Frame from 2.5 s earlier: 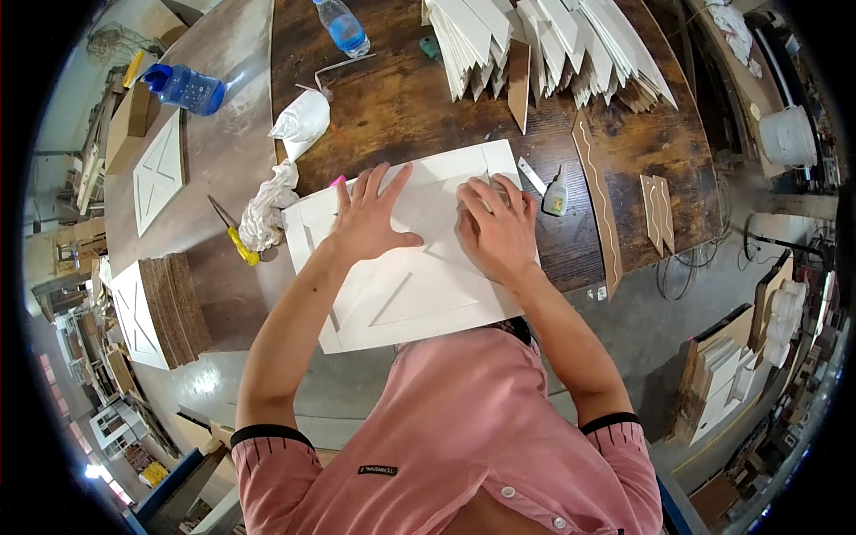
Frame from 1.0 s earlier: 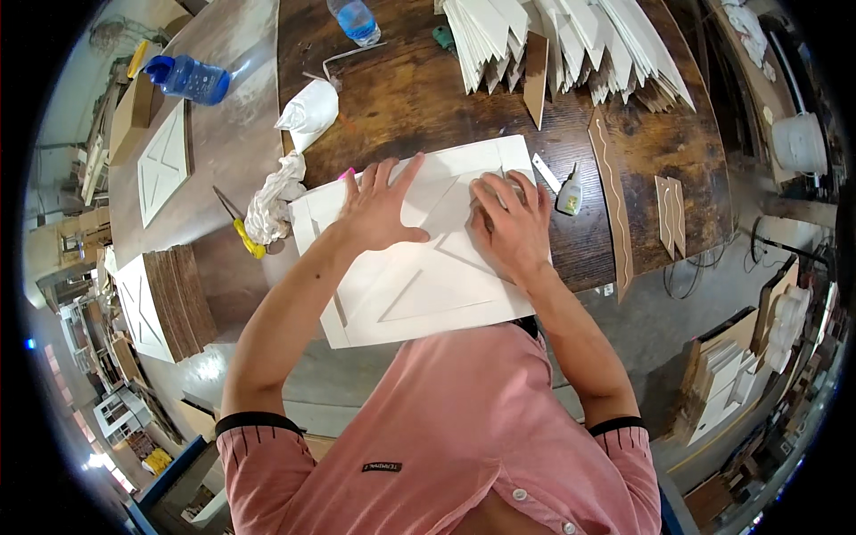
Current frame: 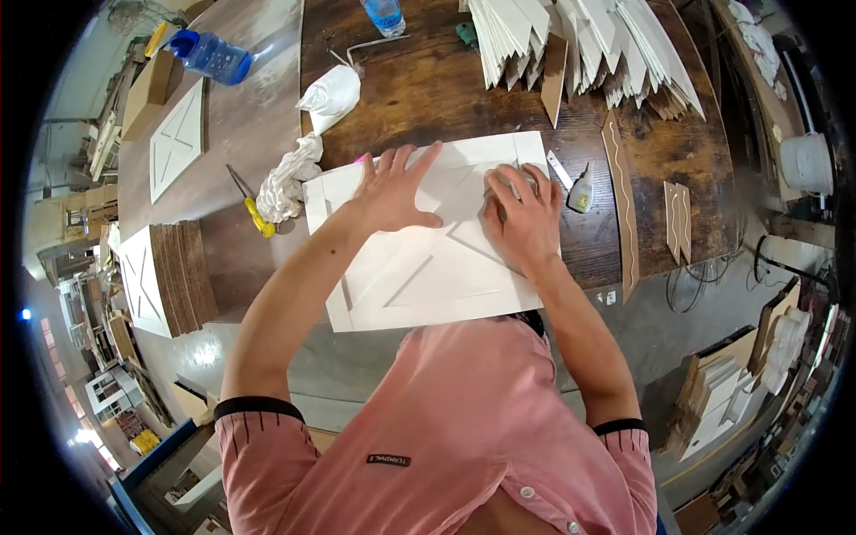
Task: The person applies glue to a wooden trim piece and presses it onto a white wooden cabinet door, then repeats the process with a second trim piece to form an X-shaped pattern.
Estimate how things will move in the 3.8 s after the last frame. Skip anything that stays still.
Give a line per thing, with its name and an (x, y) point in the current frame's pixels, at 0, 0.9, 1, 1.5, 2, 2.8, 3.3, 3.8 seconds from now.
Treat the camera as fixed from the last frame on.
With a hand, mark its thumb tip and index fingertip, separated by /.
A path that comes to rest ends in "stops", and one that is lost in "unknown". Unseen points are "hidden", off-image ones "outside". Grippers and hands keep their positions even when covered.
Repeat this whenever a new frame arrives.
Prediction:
left hand: (434, 224)/(435, 144) (418, 216)/(424, 135) (415, 214)/(421, 134) (415, 213)/(421, 134) (425, 218)/(428, 137) (431, 219)/(433, 139) (429, 220)/(431, 141) (423, 215)/(427, 136)

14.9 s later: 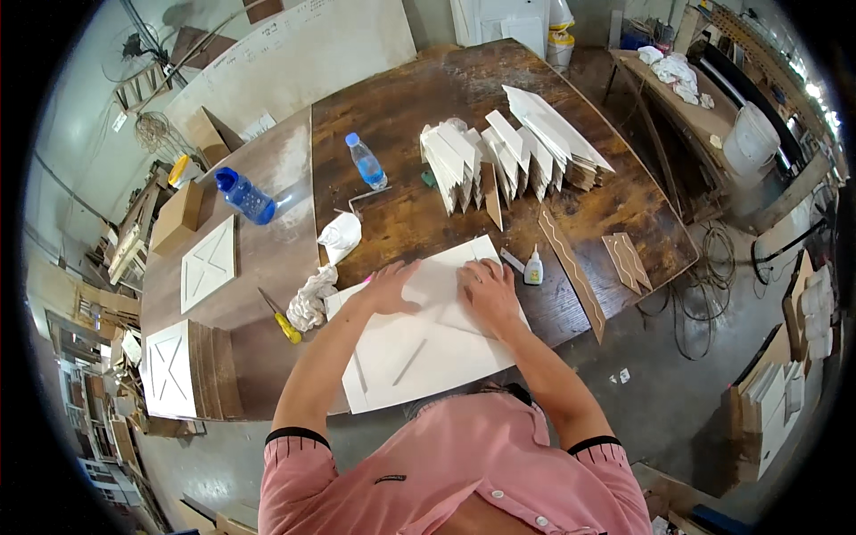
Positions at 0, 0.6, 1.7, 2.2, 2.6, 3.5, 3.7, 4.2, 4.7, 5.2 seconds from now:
left hand: (420, 310)/(416, 261) (668, 340)/(683, 324) (652, 445)/(686, 410) outside (347, 327)/(325, 309) (345, 356)/(333, 339) stops
right hand: (465, 289)/(464, 273) (486, 292)/(485, 272) (485, 286)/(482, 267) (477, 288)/(473, 271) (471, 293)/(466, 277) (477, 292)/(473, 274) (479, 292)/(473, 273) unknown

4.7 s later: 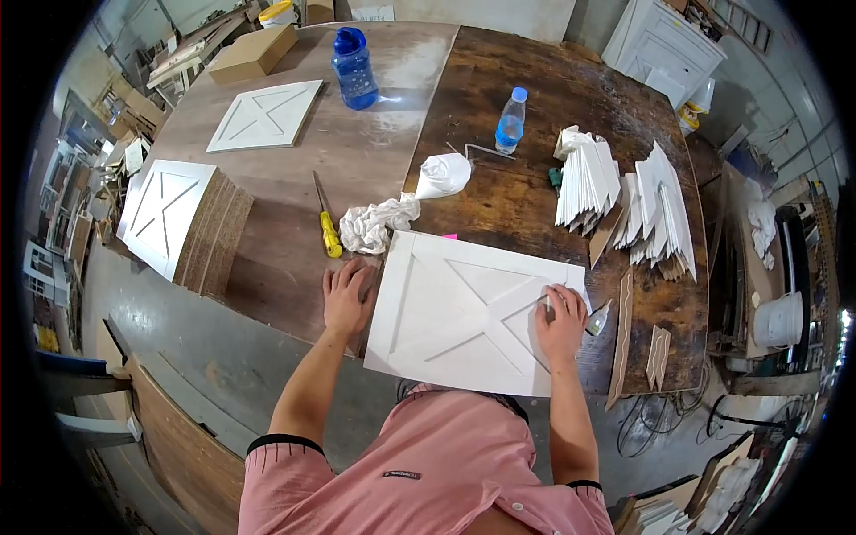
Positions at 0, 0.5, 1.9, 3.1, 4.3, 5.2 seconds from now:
left hand: (372, 290)/(369, 267) (370, 291)/(368, 267) (371, 290)/(369, 267) (368, 291)/(366, 267) (365, 289)/(364, 266) (478, 337)/(491, 313)

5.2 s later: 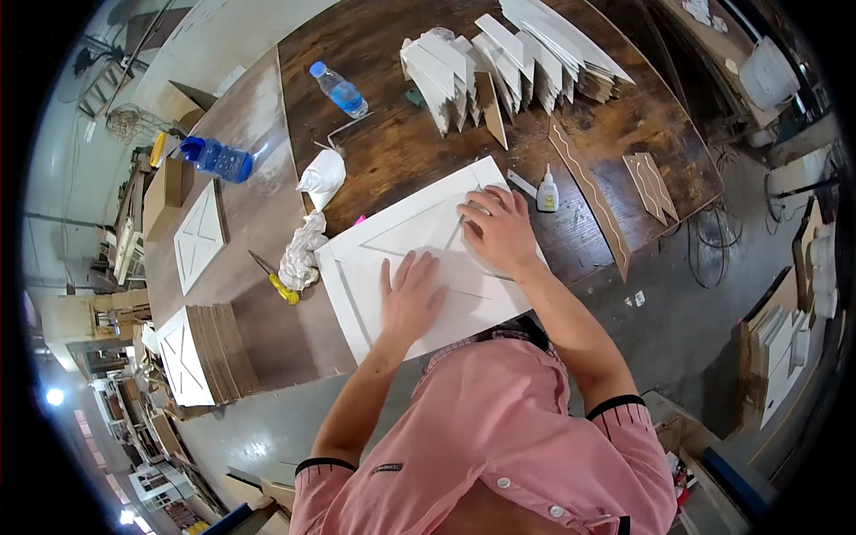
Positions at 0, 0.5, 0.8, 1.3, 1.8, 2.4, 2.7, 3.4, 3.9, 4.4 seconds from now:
white cabinet door with X-shaped trim: (429, 261) (429, 261) (429, 261) (429, 261) (429, 261) (429, 261) (429, 261) (429, 261) (440, 271) (413, 274)
left hand: (440, 290)/(435, 262) (439, 284)/(435, 261) (429, 286)/(425, 264) (437, 286)/(432, 263) (444, 281)/(434, 260) (450, 280)/(439, 259) (455, 285)/(443, 262) (452, 282)/(439, 261) (381, 326)/(353, 321) (360, 333)/(339, 327)
right hand: (470, 227)/(464, 211) (472, 227)/(466, 210) (471, 225)/(468, 206) (472, 227)/(466, 204) (473, 226)/(468, 207) (472, 226)/(466, 206) (471, 227)/(465, 205) (471, 228)/(465, 205) (513, 227)/(516, 200) (522, 233)/(526, 210)

